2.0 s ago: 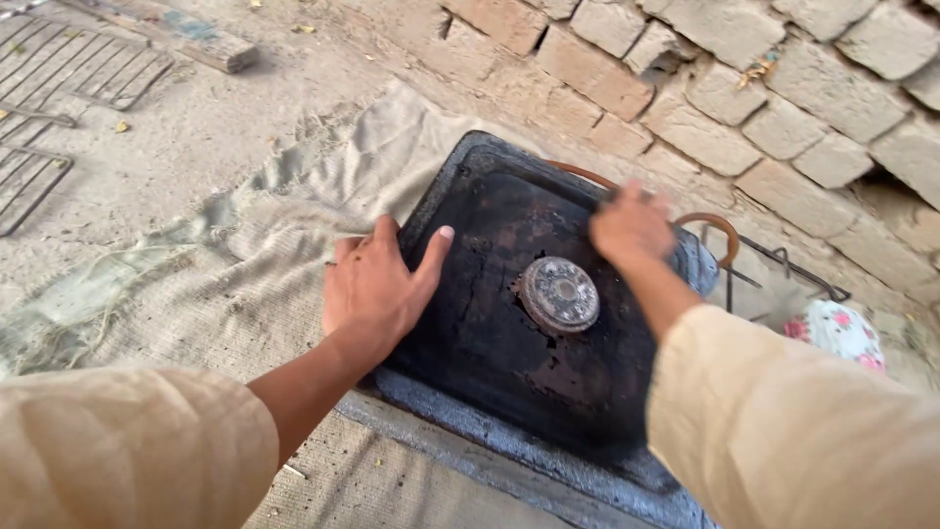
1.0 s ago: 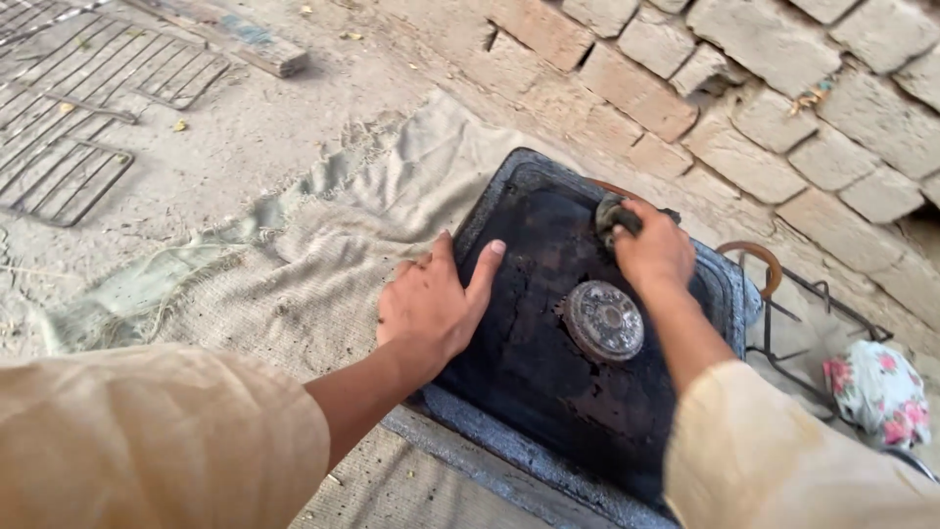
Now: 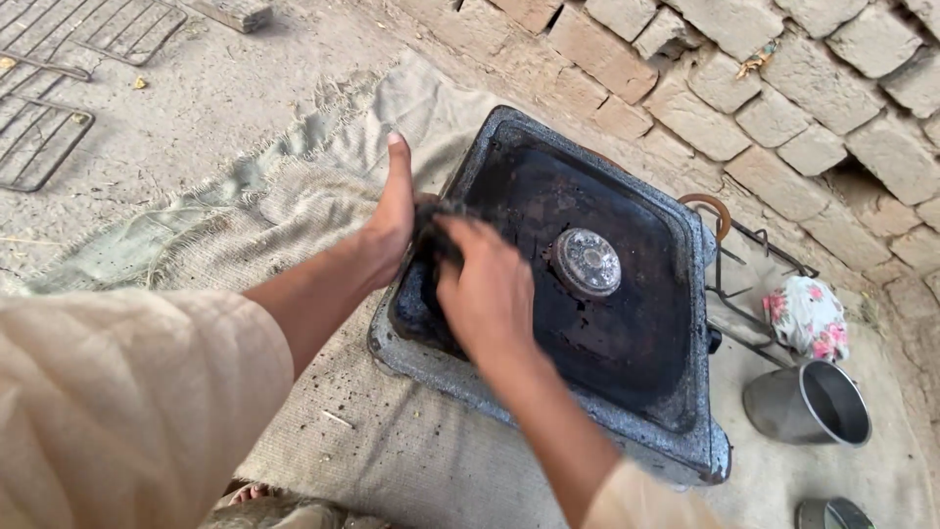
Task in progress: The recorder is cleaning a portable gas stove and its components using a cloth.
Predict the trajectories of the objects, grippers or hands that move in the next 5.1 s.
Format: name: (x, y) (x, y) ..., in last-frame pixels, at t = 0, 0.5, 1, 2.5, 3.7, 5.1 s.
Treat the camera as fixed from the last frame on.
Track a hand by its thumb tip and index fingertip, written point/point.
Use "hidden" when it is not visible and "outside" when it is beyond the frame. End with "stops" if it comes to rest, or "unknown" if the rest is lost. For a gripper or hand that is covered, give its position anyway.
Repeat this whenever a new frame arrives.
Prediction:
dark cleaning cloth: (435, 232) (437, 212) (484, 155) (407, 297) (570, 379) (534, 339)
left hand: (397, 140)/(438, 186) (406, 138)/(437, 189) (419, 146)/(430, 171) (460, 150)/(444, 177) (496, 231)/(458, 202) (474, 218)/(451, 206)
right hand: (446, 246)/(441, 214) (448, 241)/(442, 205) (483, 165)/(484, 142) (422, 325)/(420, 287) (572, 402)/(573, 370) (541, 360)/(535, 331)

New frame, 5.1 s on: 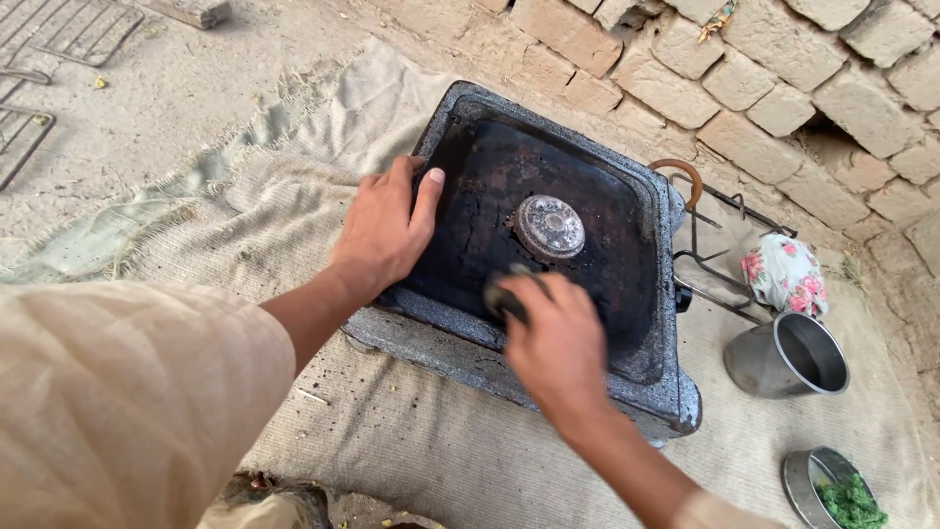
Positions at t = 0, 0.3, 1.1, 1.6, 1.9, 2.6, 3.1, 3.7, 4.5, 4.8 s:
dark cleaning cloth: (507, 295) (513, 218) (549, 310) (456, 238) (601, 149) (621, 208) (554, 203) (547, 273) (557, 201) (601, 257)
left hand: (435, 173)/(414, 167) (429, 167)/(414, 164) (433, 167)/(417, 170) (435, 161)/(420, 163) (436, 166)/(420, 168) (441, 170)/(421, 165) (449, 184)/(423, 171) stops
right hand: (515, 316)/(507, 287) (507, 227)/(500, 206) (540, 329)/(550, 294) (453, 246)/(452, 224) (588, 141)/(593, 125) (613, 203)/(617, 197) (558, 208)/(558, 195) (548, 300)/(535, 278) (560, 211)/(558, 187) (598, 238)/(589, 234)

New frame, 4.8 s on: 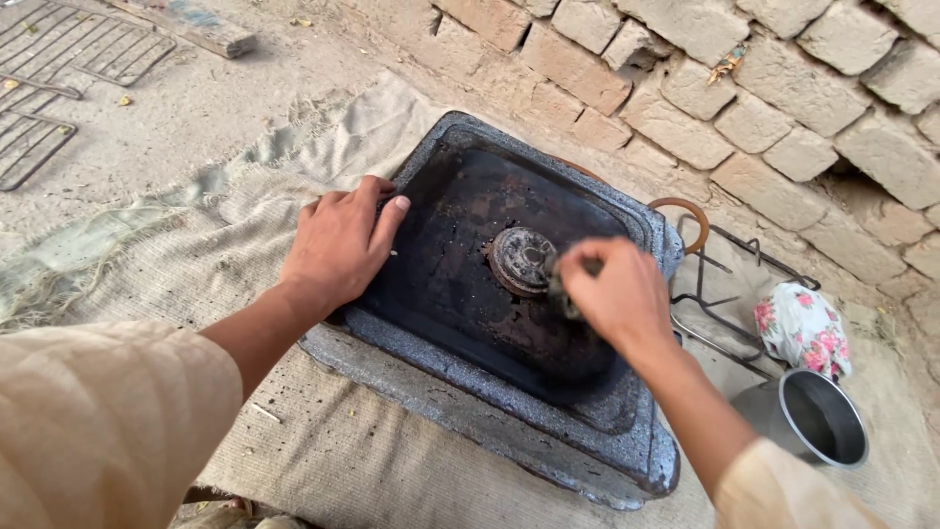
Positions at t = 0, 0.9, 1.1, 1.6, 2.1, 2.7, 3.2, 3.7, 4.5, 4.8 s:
dark cleaning cloth: (567, 282) (630, 317) (630, 316) (628, 311) (624, 307) (623, 309) (612, 309) (588, 279) (530, 289) (518, 282)
round metal burner cap: (523, 257) (539, 261) (542, 258) (547, 252) (550, 221) (546, 203) (540, 196) (545, 193) (538, 181) (530, 177)
left hand: (402, 200)/(384, 192) (539, 303)/(540, 222) (536, 299)/(542, 221) (539, 290)/(556, 207) (561, 260)/(547, 190) (573, 231)/(540, 169) (573, 224)/(534, 194) (563, 231)/(545, 180) (556, 232)/(530, 112) (526, 164)/(495, 100)
right hand: (562, 261)/(557, 257) (629, 322)/(628, 303) (624, 323)/(623, 303) (621, 323)/(620, 302) (618, 322)/(621, 298) (613, 324)/(616, 300) (603, 323)/(605, 302) (575, 293)/(588, 265) (527, 239)/(527, 240) (524, 226)/(516, 225)

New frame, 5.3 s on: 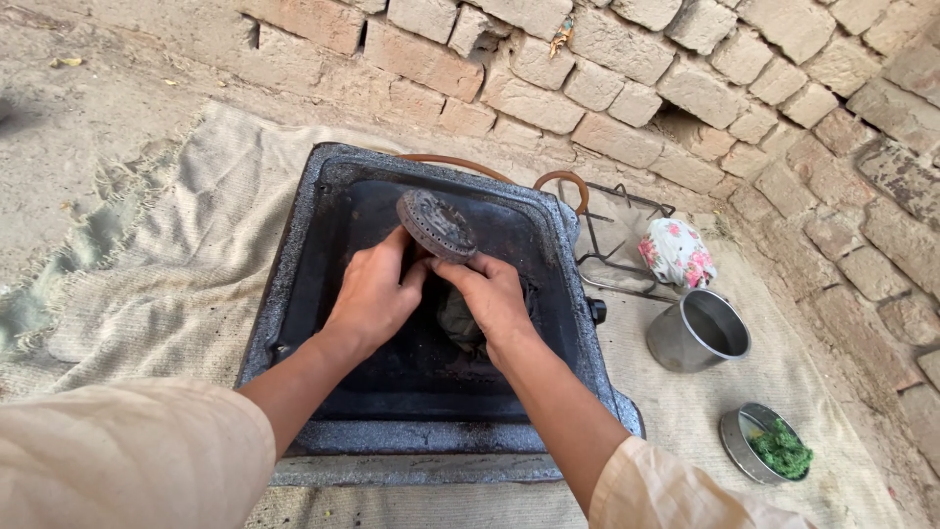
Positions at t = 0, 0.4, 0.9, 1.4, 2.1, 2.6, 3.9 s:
dark cleaning cloth: (461, 316) (486, 319) (510, 315) (551, 265) (535, 320) (564, 350) (539, 303)
round metal burner cap: (438, 223) (443, 210) (378, 157) (475, 235) (533, 277) (589, 300) hidden
rusty curved burner tube with round base: (417, 253) (421, 249) (394, 244) (434, 325) (461, 354) (476, 335) (428, 290)
left hand: (425, 261)/(420, 227) (425, 246)/(415, 229) (368, 195)/(369, 182) (451, 252)/(457, 241) (504, 290)/(520, 294) (570, 283)/(561, 266) (450, 239)/(466, 241)
right hand: (441, 264)/(436, 261) (478, 275)/(468, 266) (525, 268)/(513, 263) (590, 215)/(584, 190) (545, 236)/(526, 253) (626, 272)/(556, 274) (529, 311)/(546, 258)

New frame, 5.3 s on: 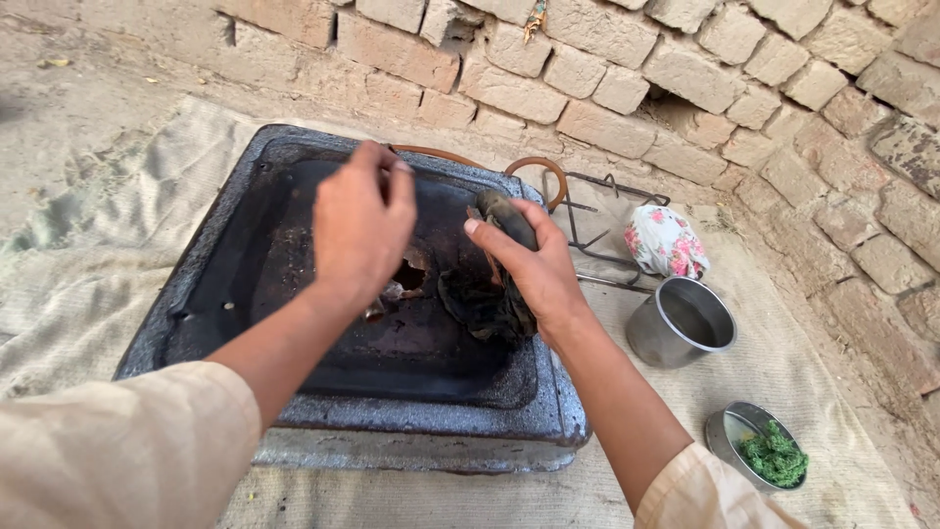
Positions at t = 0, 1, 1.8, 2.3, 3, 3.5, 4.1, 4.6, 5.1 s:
dark cleaning cloth: (492, 279) (477, 278) (506, 271) (492, 267) (476, 290) (483, 309) (476, 287) (477, 284) (498, 289)
round metal burner cap: (495, 257) (459, 276) (472, 270) (458, 241) (464, 244) (473, 258) (464, 227) (463, 223) (496, 224)
left hand: (399, 170)/(398, 176) (446, 220)/(484, 233) (444, 234)/(472, 241) (454, 216)/(460, 222) (470, 207)/(468, 210) (463, 236)/(454, 238) (460, 208)/(447, 213) (472, 220)/(444, 217) (497, 235)/(471, 209)
right hand: (473, 227)/(485, 212) (512, 234)/(501, 224) (498, 224)/(500, 235) (492, 227)/(501, 224) (506, 225)/(484, 226) (508, 223)/(498, 233) (511, 208)/(503, 219) (495, 219)/(491, 226) (534, 200)/(509, 207)

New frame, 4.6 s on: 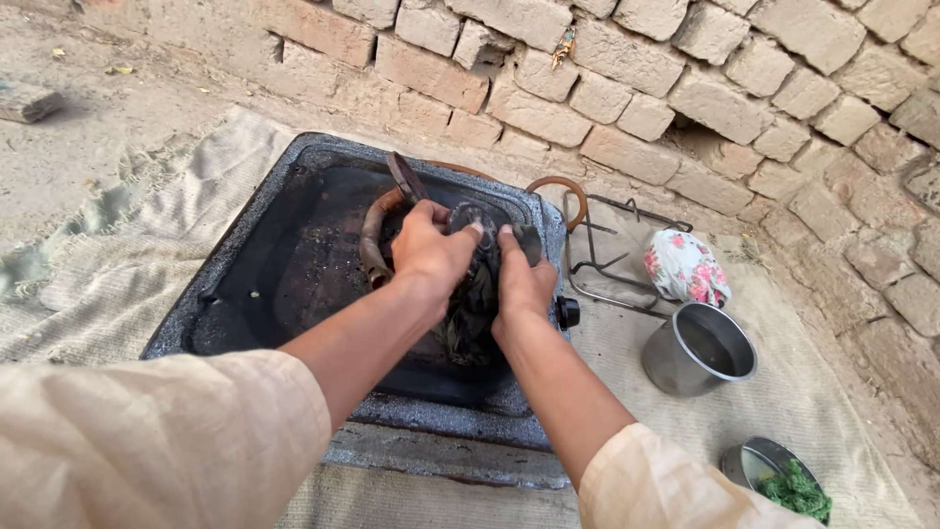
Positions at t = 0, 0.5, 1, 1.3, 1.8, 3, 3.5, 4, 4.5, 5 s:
dark cleaning cloth: (482, 294) (502, 299) (499, 286) (492, 301) (489, 294) (482, 293) (488, 269) (501, 279) (491, 303) (491, 303)
round metal burner cap: (470, 232) (501, 235) (483, 247) (477, 238) (473, 223) (465, 242) (471, 273) (474, 253) (482, 239) (484, 246)
left hand: (478, 229)/(451, 226) (501, 244)/(477, 218) (498, 240)/(479, 229) (481, 229)/(456, 213) (485, 220)/(460, 212) (471, 230)/(457, 227) (475, 248)/(469, 243) (477, 233)/(467, 231) (473, 222)/(463, 222) (491, 244)/(481, 239)
right hand: (502, 230)/(498, 238) (540, 213)/(515, 219) (503, 219)/(511, 212) (523, 212)/(515, 214) (514, 206)/(519, 213) (503, 222)/(524, 232) (485, 232)/(503, 214) (509, 219)/(513, 218) (529, 241)/(510, 247) (518, 229)/(519, 226)

